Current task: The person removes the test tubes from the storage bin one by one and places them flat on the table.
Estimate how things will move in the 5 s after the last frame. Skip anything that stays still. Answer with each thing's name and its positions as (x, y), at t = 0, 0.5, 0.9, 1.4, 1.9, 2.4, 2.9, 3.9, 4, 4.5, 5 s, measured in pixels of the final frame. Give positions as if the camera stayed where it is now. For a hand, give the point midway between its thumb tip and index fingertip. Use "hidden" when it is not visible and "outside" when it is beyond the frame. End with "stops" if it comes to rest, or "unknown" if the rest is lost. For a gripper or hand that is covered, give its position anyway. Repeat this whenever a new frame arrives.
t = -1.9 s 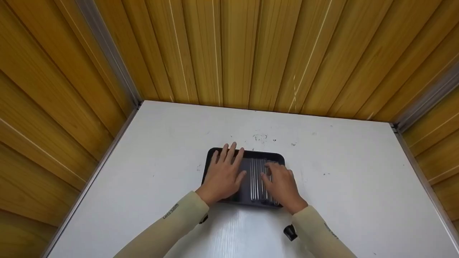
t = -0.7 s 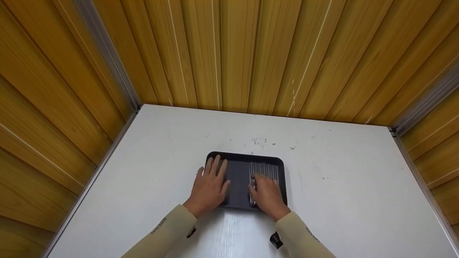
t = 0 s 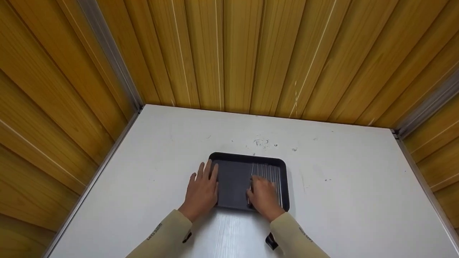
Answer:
clear test tube: (252, 185) (245, 183) (246, 180) (252, 179) (257, 179) (265, 179) (274, 178) (293, 180) (293, 181) (295, 184) (294, 187)
left hand: (221, 176) (211, 177) (209, 178) (210, 178) (210, 179) (211, 178) (211, 177) (209, 177) (209, 179) (209, 183) (210, 183)
right hand: (253, 185) (249, 187) (251, 184) (255, 179) (261, 177) (268, 177) (277, 176) (296, 179) (297, 180) (300, 185) (299, 190)

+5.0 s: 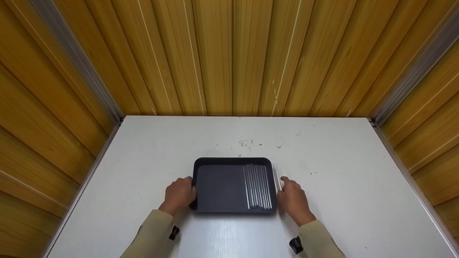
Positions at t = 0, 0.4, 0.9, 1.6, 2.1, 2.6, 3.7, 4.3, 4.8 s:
right hand: (285, 186) (283, 188) (282, 190) (282, 185) (280, 182) (276, 180) (266, 183) (259, 187) (255, 190)

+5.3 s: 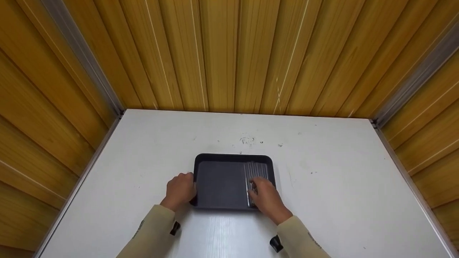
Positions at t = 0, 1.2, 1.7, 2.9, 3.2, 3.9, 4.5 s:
clear test tube: (247, 184) (245, 184) (243, 185) (242, 187) (242, 185) (248, 177) (254, 175)
right hand: (252, 188) (246, 193) (243, 195) (244, 194) (247, 188) (254, 186) (259, 183)

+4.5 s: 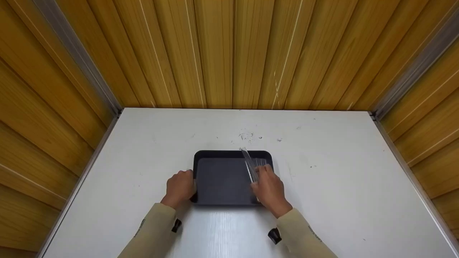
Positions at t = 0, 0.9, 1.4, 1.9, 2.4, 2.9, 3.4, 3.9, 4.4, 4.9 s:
clear test tube: (253, 171) (262, 167) (266, 167) (270, 167) (274, 168) (276, 170) (281, 172) (282, 176) (281, 179) (281, 181)
right hand: (259, 179) (267, 176) (271, 175) (275, 173) (278, 174) (281, 175) (285, 177) (287, 182) (287, 186) (286, 186)

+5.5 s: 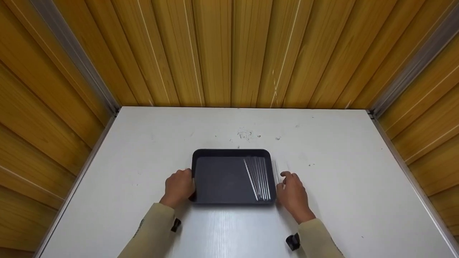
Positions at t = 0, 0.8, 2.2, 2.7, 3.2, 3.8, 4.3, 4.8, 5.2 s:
clear test tube: hidden hidden hidden hidden (252, 178) (252, 177) (254, 175) (259, 173) (264, 172)
right hand: (285, 181) (271, 175) (259, 180) (258, 179) (254, 181) (257, 181) (259, 178) (261, 173) (266, 172)

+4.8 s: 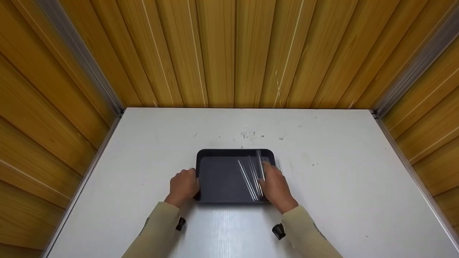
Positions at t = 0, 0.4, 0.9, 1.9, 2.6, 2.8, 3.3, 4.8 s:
clear test tube: (263, 173) (268, 172) (272, 172) (280, 172) (286, 175) stops
right hand: (265, 173) (269, 171) (273, 170) (282, 171) (289, 175) (289, 176) (291, 179) (285, 175)

